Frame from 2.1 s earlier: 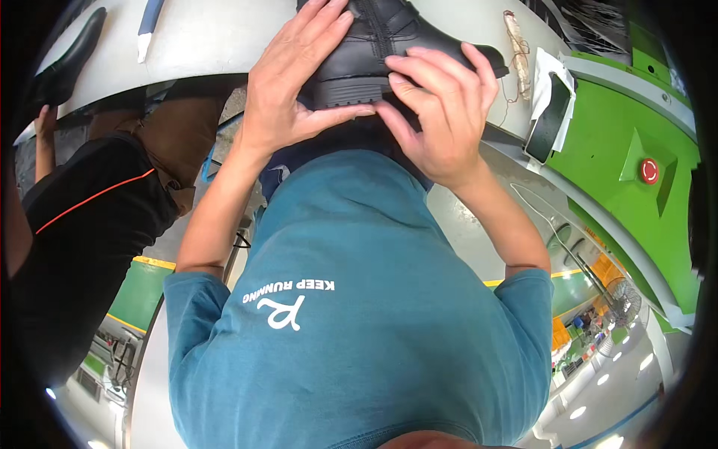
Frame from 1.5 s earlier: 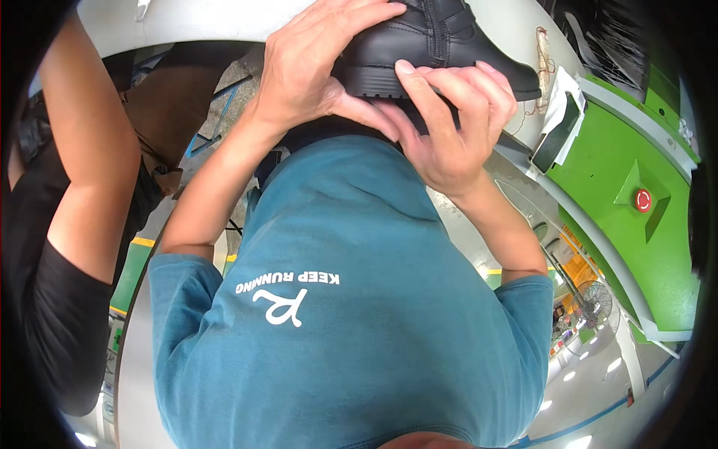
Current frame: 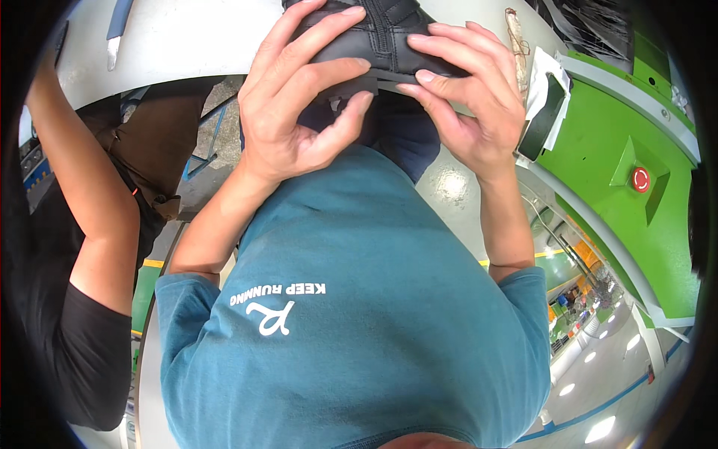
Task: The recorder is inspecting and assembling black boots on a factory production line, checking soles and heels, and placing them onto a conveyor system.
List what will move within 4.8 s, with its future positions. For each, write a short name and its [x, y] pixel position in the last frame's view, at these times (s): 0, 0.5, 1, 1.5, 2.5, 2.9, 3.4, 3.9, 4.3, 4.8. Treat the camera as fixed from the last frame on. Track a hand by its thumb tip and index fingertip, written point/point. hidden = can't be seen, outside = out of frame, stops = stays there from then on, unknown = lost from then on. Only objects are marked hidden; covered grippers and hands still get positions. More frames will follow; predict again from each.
black quilted tall boot: [376, 39] [383, 32] [422, 39] [418, 61] [419, 73] [419, 73] [426, 86] [420, 90] [427, 97] [438, 73]
scraper knife with tape-wrapped handle: [517, 47] [517, 47] [516, 29] [482, 58] [458, 54] [454, 59] [486, 74] [448, 82] [470, 100] [503, 34]
left hand: [377, 99]/[358, 61] [376, 71]/[372, 50] [416, 87]/[444, 19] [424, 109]/[450, 29] [434, 124]/[465, 54] [433, 120]/[464, 61] [412, 132]/[456, 60] [430, 156]/[486, 80] [438, 139]/[456, 80] [446, 127]/[463, 69]
right hand: [405, 88]/[424, 74] [403, 77]/[429, 58] [504, 35]/[515, 17] unknown

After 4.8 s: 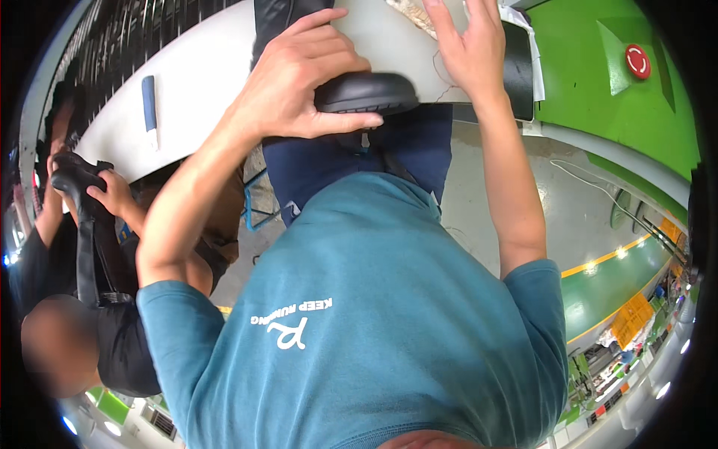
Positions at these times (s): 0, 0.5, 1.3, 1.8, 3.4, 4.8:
black quilted tall boot: [342, 81] [316, 71] [329, 69] [336, 54] [352, 107] [347, 48]
scraper knife with tape-wrapped handle: [417, 13] [427, 24] [427, 24] [427, 24] [269, 92] hidden
left hand: [375, 120]/[366, 66] [256, 133]/[231, 95] [309, 109]/[275, 80] [303, 114]/[278, 81] [302, 126]/[288, 96] [294, 143]/[270, 91]
right hand: outside [345, 125]/[338, 62] [334, 115]/[335, 68] [423, 30]/[438, 2] [220, 12]/[250, 59] [363, 13]/outside

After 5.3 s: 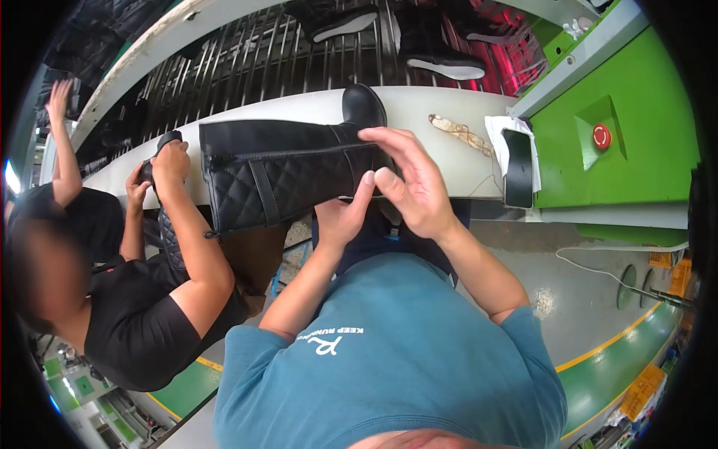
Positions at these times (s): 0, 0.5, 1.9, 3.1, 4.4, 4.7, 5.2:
black quilted tall boot: [297, 168] [224, 124] outside outside stops
black quilted tall boot: [334, 19] [334, 19] [334, 19] [308, 26] [329, 104] [385, 110] [338, 135]
left hand: [369, 179]/[359, 159] [231, 131]/[200, 113] unknown
right hand: [374, 176]/[371, 133] [435, 147]/[447, 125] unknown

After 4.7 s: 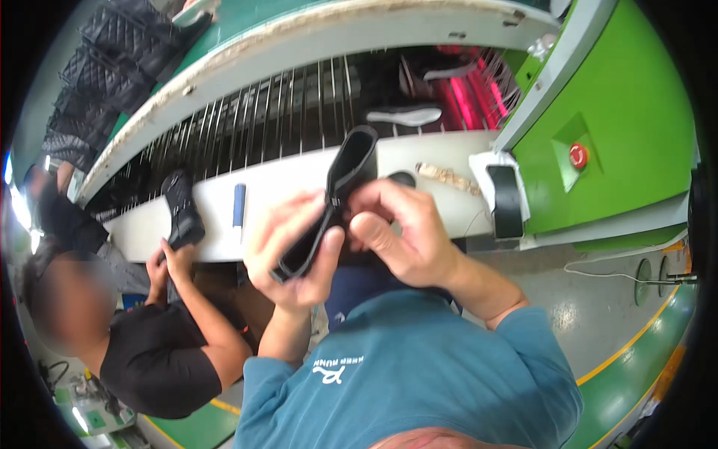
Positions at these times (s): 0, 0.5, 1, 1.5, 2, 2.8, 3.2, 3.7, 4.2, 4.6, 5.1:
black quilted tall boot: [337, 208] [323, 208] [418, 200] [432, 240] [435, 249] [450, 219] [476, 208] [466, 219] [430, 263] [426, 286] [418, 294]
black rubber sole: outside outside outside outside outside outside outside [370, 171] [364, 157] [361, 166] [347, 166]
left hand: [338, 227]/[317, 199] [263, 214]/[272, 211] [451, 377]/[477, 269] [422, 145]/[414, 129] [402, 150]/[396, 147] outside outside [353, 115]/[359, 115] [367, 150]/[376, 135] [390, 195]/[377, 145] [322, 141]/[330, 126]
right hand: [351, 229]/[353, 215] [368, 236]/[370, 237] [401, 179]/[374, 175] [426, 203]/[410, 172] [417, 208]/[394, 189] [450, 173]/[405, 183] [468, 164]/[421, 175] [481, 181]/[423, 186] [432, 222]/[401, 203] [423, 235]/[393, 210] [409, 256]/[399, 207]

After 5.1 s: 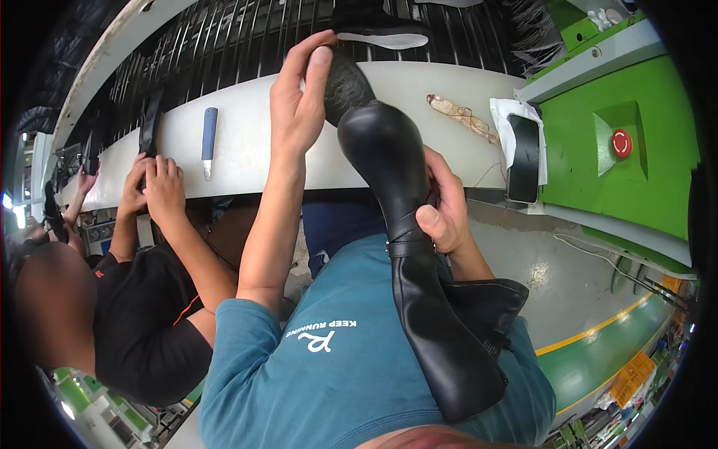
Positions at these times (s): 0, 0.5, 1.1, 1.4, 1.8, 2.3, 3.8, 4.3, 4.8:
black quilted tall boot: [421, 258] [433, 268] [449, 255] [452, 267] [456, 264] [451, 258] [433, 245] [435, 251] [438, 263]
black rubber sole: [346, 88] [335, 100] [335, 100] [335, 100] [335, 100] [335, 100] [381, 80] [386, 85] [393, 96]
left hand: [315, 53]/[328, 37] [407, 176]/[382, 112] [440, 144]/[433, 101] [455, 149]/[458, 118] [475, 136]/[478, 108] [450, 144]/[453, 99] [406, 117]/[395, 63] [413, 127]/[400, 71] [413, 135]/[405, 83]
right hand: [417, 212]/[406, 145] [415, 228]/[424, 153] [446, 213]/[421, 150] [452, 225]/[424, 153] [474, 210]/[407, 169] [460, 194]/[402, 170] [452, 190]/[400, 149] [452, 194]/[399, 154] [450, 207]/[402, 167]

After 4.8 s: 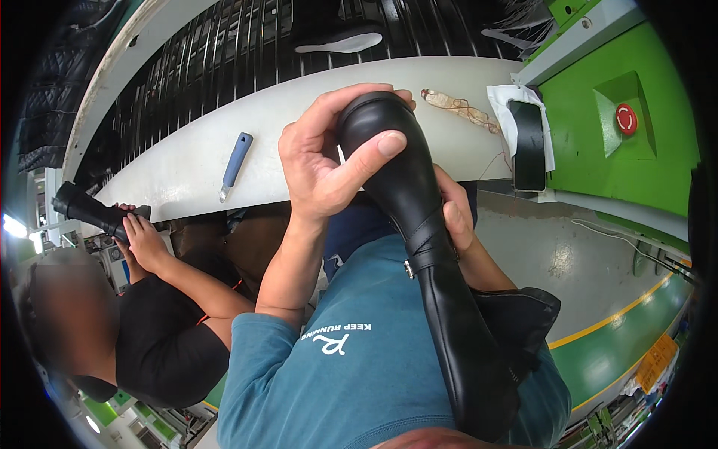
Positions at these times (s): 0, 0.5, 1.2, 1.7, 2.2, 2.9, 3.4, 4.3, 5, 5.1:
black quilted tall boot: [438, 264] [440, 281] [448, 269] [441, 274] [424, 270] [371, 157] [367, 159] [363, 156] [364, 150] [367, 145]
black rubber sole: [370, 99] [383, 118] [368, 135] [363, 169] [349, 178] [360, 241] [357, 222] [356, 206] [372, 196] [378, 190]
left hand: [395, 136]/[383, 83] [406, 163]/[380, 96] [355, 182]/[311, 113] [354, 224]/[334, 151] [350, 232]/[333, 172] [365, 279]/[345, 204] [390, 241]/[352, 177] [355, 220]/[336, 189] [374, 204]/[358, 187] [371, 204]/[354, 189]
right hand: [447, 205]/[399, 166] [450, 228]/[404, 178] [428, 191]/[450, 157] [435, 200]/[440, 174] [427, 204]/[408, 179] [413, 135]/[409, 122] [382, 229]/[383, 200] [378, 208]/[366, 171] [395, 190]/[388, 153] [396, 160]/[394, 119]

